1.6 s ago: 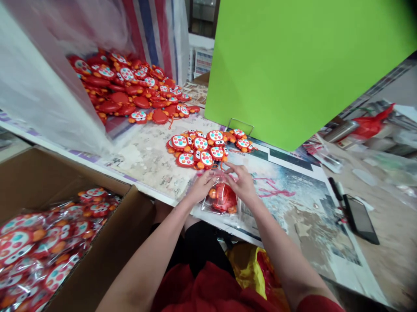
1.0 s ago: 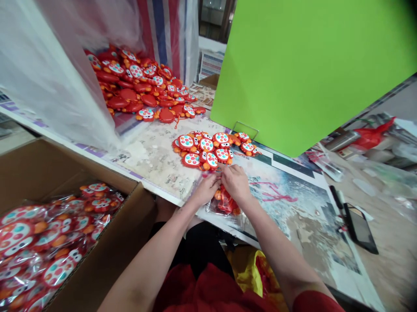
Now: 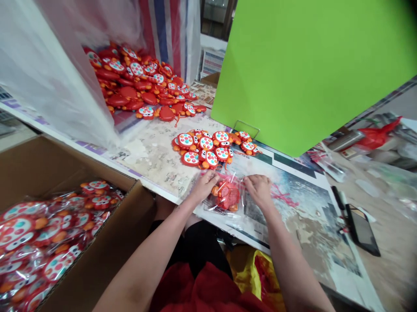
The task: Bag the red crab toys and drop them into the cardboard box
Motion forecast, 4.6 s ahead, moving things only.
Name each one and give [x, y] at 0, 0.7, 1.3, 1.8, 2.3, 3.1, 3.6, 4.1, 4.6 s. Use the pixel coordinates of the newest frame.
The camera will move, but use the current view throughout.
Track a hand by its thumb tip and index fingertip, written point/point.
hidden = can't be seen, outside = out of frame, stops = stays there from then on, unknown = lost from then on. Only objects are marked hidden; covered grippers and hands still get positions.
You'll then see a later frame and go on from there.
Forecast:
red crab toy in clear bag: [226, 194] [225, 193] [224, 194] [215, 177] [22, 216] [57, 254] stops
red crab toy: [210, 158] [210, 158] [210, 158] [210, 158] [210, 158] [210, 158] [210, 158] [212, 157] [236, 173]
clear plastic bag: hidden hidden hidden [236, 199] [236, 199] [236, 199] [231, 197] [224, 206] [225, 198]
left hand: [219, 177]/[219, 180] [215, 178]/[217, 178] [218, 174]/[217, 169] [207, 161]/[205, 152] [209, 198]/[203, 163] [228, 203]/[220, 200] [229, 189]/[226, 185] [230, 188]/[227, 185] [230, 186]/[222, 169]
right hand: [245, 179]/[243, 182] [246, 184]/[243, 181] [247, 183]/[246, 178] [231, 191]/[228, 187] [232, 191]/[227, 187] [232, 188]/[228, 181] [231, 176]/[227, 169] [213, 163]/[209, 150] [238, 178]/[240, 165]

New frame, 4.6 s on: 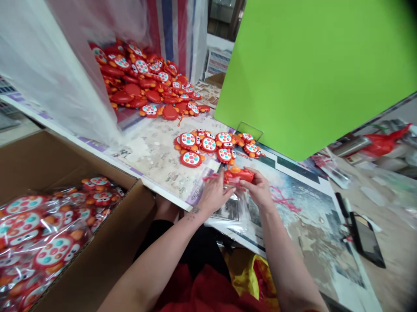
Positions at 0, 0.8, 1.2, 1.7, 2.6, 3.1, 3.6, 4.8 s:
red crab toy: [238, 176] [251, 172] [237, 176] [233, 189] [229, 205] [229, 205] [226, 209] [229, 204]
clear plastic bag: [229, 204] [235, 203] [235, 204] [234, 207] [241, 205] [232, 210] [223, 217] [229, 210]
left hand: [232, 188]/[225, 170] [227, 188]/[228, 172] [231, 190]/[230, 190] [231, 187]/[230, 188] [225, 177]/[220, 167] [223, 185]/[226, 184] [222, 187]/[229, 186] [222, 184]/[221, 187]
right hand: [240, 181]/[243, 168] [254, 179]/[260, 169] [243, 177]/[243, 167] [240, 173]/[235, 175] [248, 181]/[247, 171] [232, 183]/[229, 173] [225, 182]/[218, 169] [263, 196]/[262, 181]

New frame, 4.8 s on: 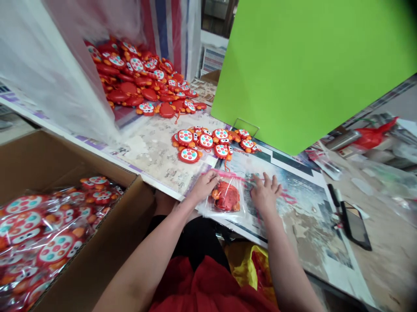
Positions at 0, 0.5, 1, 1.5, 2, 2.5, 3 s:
left hand: [219, 178]/[219, 181] [218, 176]/[219, 177] [220, 178]/[225, 175] [216, 178]/[217, 184] [216, 175]/[219, 171] [214, 171]/[214, 168] unknown
right hand: [259, 189]/[258, 175] [252, 183]/[249, 182] [248, 188]/[249, 185] [251, 186]/[248, 187] [248, 185]/[243, 181] [241, 192]/[238, 178] [239, 192]/[233, 185]

